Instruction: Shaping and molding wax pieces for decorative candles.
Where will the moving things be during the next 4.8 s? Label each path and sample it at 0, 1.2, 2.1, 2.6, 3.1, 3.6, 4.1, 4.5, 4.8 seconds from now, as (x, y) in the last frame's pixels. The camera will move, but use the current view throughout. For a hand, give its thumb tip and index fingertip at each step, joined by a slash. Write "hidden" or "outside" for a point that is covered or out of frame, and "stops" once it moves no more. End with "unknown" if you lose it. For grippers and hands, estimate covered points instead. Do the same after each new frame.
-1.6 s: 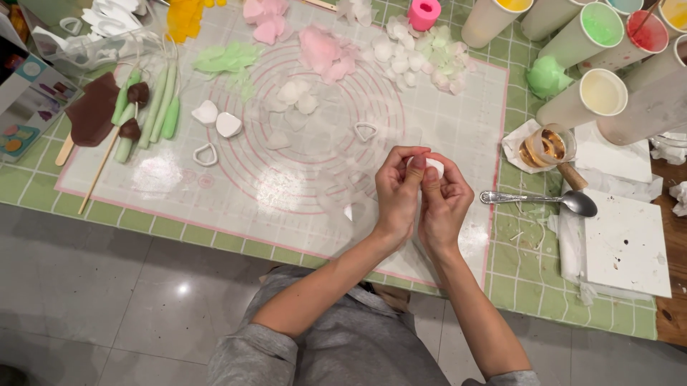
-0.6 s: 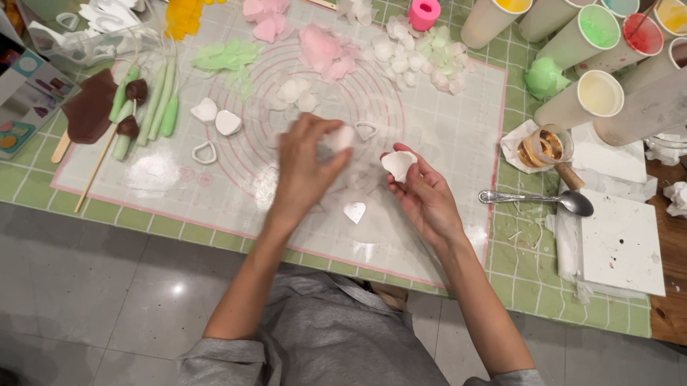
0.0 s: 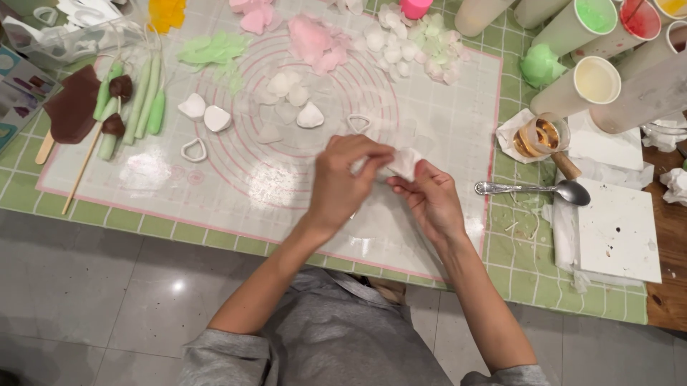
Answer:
white petal mold, lower half: (405, 164) (433, 219) (406, 227) (407, 225) (408, 223) (409, 222) (412, 225) (414, 228) (406, 229)
white petal-shaped outline cutter: (359, 123) (372, 177) (368, 216) (367, 215) (368, 215) (371, 213) (374, 218) (372, 211) (372, 214)
translucent white wax petal: (395, 163) (289, 126) stops
left hand: (385, 159)/(389, 152) (362, 184)/(367, 161) (368, 233)/(363, 203) (369, 230)/(365, 209) (369, 228)/(364, 205) (374, 229)/(373, 208) (369, 227)/(365, 213) (371, 230)/(377, 200) (368, 226)/(378, 204)
right hand: (418, 166)/(407, 172) (406, 219)/(405, 204) (380, 229)/(376, 211) (372, 222)/(381, 222) (372, 222)/(384, 222) (381, 221)/(378, 209) (385, 232)/(384, 230) (384, 233)/(388, 200) (377, 236)/(381, 205)

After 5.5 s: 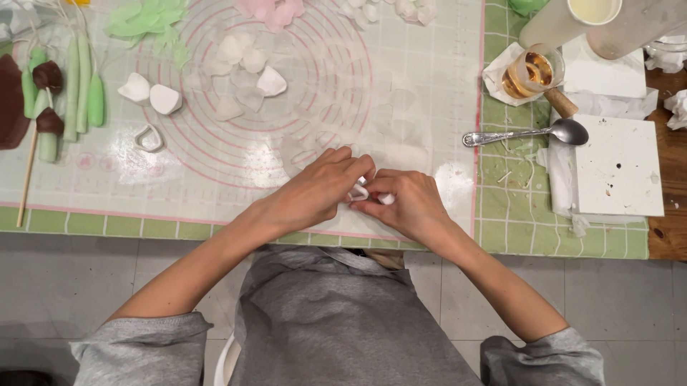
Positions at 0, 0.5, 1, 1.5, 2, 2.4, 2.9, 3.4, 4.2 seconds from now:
white petal mold, lower half: (386, 198) (383, 199) (381, 200) (395, 189) (417, 184) (416, 179) (395, 189) (410, 166) (389, 156)
white petal-shaped outline cutter: (359, 192) (364, 194) (357, 191) (350, 160) (367, 167) (362, 166) (359, 167) (334, 157) hidden
translucent white wax petal: hidden hidden hidden (349, 162) (368, 169) (361, 167) (362, 164) (349, 152) (387, 155)
left hand: (337, 197)/(363, 181) (336, 206)/(361, 186) (331, 194)/(357, 181) (350, 168)/(356, 151) (372, 166)/(374, 154) (367, 164)/(370, 156) (363, 163)/(372, 154) (327, 152)/(350, 135) (384, 162)/(369, 159)
right hand: (354, 207)/(368, 200) (357, 203)/(363, 194) (353, 201)/(360, 195) (364, 196)/(364, 170) (382, 176)/(379, 155) (386, 169)/(380, 146) (382, 169)/(371, 178) (407, 144)/(392, 150) (405, 144)/(376, 143)

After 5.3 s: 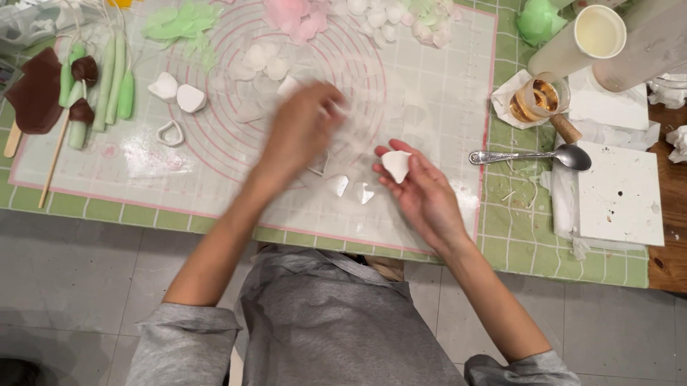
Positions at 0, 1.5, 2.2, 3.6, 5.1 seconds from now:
white petal mold, upper half: (288, 86) (400, 165) (393, 167) (358, 148) (336, 157)
white petal mold, lower half: (396, 165) (401, 173) (393, 171) (413, 164) (465, 192)
translucent white wax petal: (396, 164) hidden hidden (413, 162) hidden
left hand: (340, 119)/(339, 106) (396, 182)/(392, 172) (389, 168)/(393, 152) (368, 164)/(352, 131) (314, 160)/(324, 154)
right hand: (415, 156)/(389, 143) (414, 162)/(392, 142) (394, 172)/(393, 157) (428, 161)/(408, 140) (469, 176)/(463, 178)

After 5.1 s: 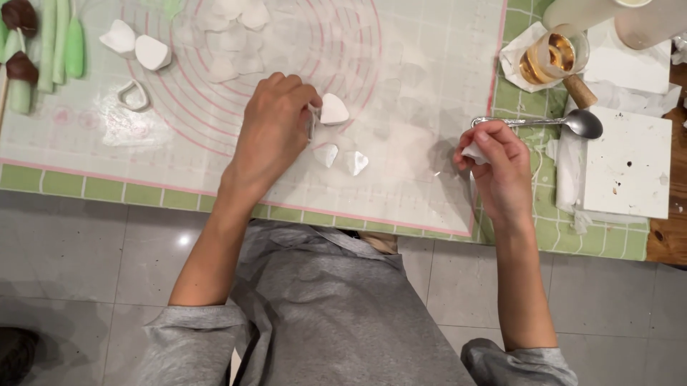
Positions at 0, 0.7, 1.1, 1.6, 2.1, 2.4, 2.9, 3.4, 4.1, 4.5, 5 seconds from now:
white petal mold, lower half: (476, 152) (428, 170) (424, 170) (422, 166) (422, 161) (416, 166) (437, 159) (437, 160) hidden hidden (428, 176)
white petal-shaped outline cutter: (312, 121) (391, 156) (386, 161) (387, 151) (385, 145) (384, 150) (391, 122) (398, 137) (392, 145) (393, 144) (390, 155)
left hand: (306, 116)/(316, 109) (390, 154)/(393, 143) (379, 172)/(383, 152) (381, 170)/(384, 149) (377, 166)/(382, 142) (375, 172)/(383, 138) (390, 145)/(391, 120) (391, 156)/(394, 126) (389, 168)/(390, 140) (390, 164)/(387, 153) (387, 176)/(387, 148)
right hand: (482, 135)/(474, 137) (392, 177)/(398, 145) (387, 182)/(392, 152) (386, 173)/(393, 154) (387, 175)/(393, 142) (386, 176)/(392, 146) (408, 161)/(408, 120) (403, 169)/(406, 136) (397, 168)/(396, 155) (397, 167)/(396, 152) (398, 183)/(398, 159)

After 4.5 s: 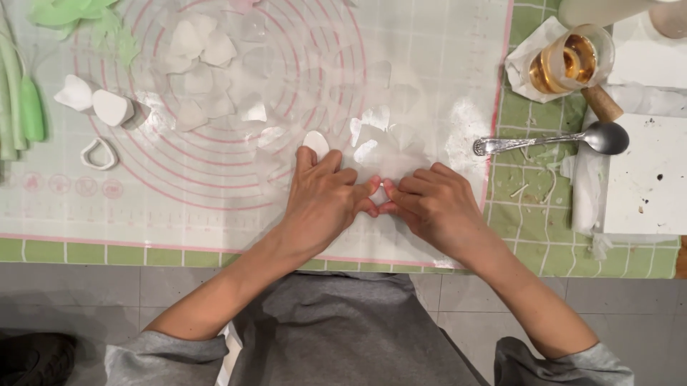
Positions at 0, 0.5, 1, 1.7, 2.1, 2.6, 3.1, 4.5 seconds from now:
white petal mold, lower half: hidden (423, 219) (424, 228) (416, 223) (413, 219) (408, 218) (418, 227) (425, 226)
white petal-shaped outline cutter: (380, 194) (374, 216) (375, 234) (374, 245) (380, 247) (384, 243) (375, 249) (349, 259)
translucent white wax petal: hidden hidden hidden hidden hidden hidden (381, 220) (357, 220)
left hand: (380, 208)/(377, 194) (376, 226)/(375, 195) (378, 233)/(382, 210) (356, 229)/(388, 216) (360, 233)/(391, 223) (358, 228)/(388, 219) (373, 220)/(379, 214) (364, 217)/(370, 203)
right hand: (388, 209)/(387, 192) (390, 226)/(389, 200) (391, 235)/(391, 199) (379, 236)/(389, 211) (378, 229)/(385, 207) (378, 226)/(381, 207) (383, 234)/(382, 211) (385, 219)/(386, 193)

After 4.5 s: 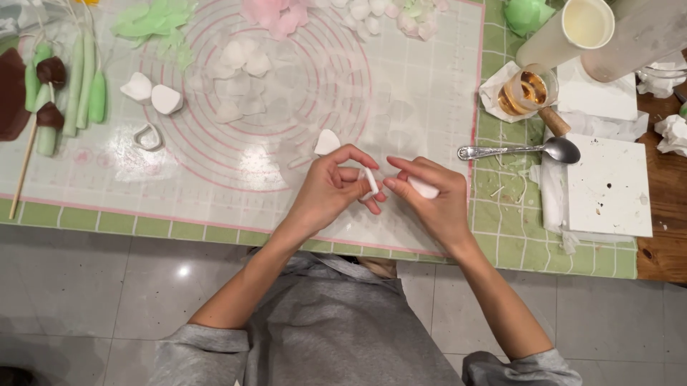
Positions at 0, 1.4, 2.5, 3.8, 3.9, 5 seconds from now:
white petal mold, upper half: (327, 143) (327, 143) (331, 139) (402, 165) (408, 167) (392, 174)
white petal mold, lower half: (423, 188) (398, 175) (394, 167) (393, 168) (397, 164) hidden
white petal-shaped outline cutter: (368, 183) (309, 164) stops
translucent white wax petal: (367, 184) (395, 174) (394, 166) hidden hidden hidden
left hand: (373, 181)/(378, 170) (392, 180)/(384, 175) (336, 156)/(327, 130) (412, 197)/(381, 155) (413, 192)/(378, 144) (384, 168)/(390, 161)
right hand: (390, 184)/(391, 162) (411, 153)/(375, 153) (424, 146)/(381, 149) (419, 159)/(388, 148) (421, 165)/(393, 151) (402, 166)/(389, 162)

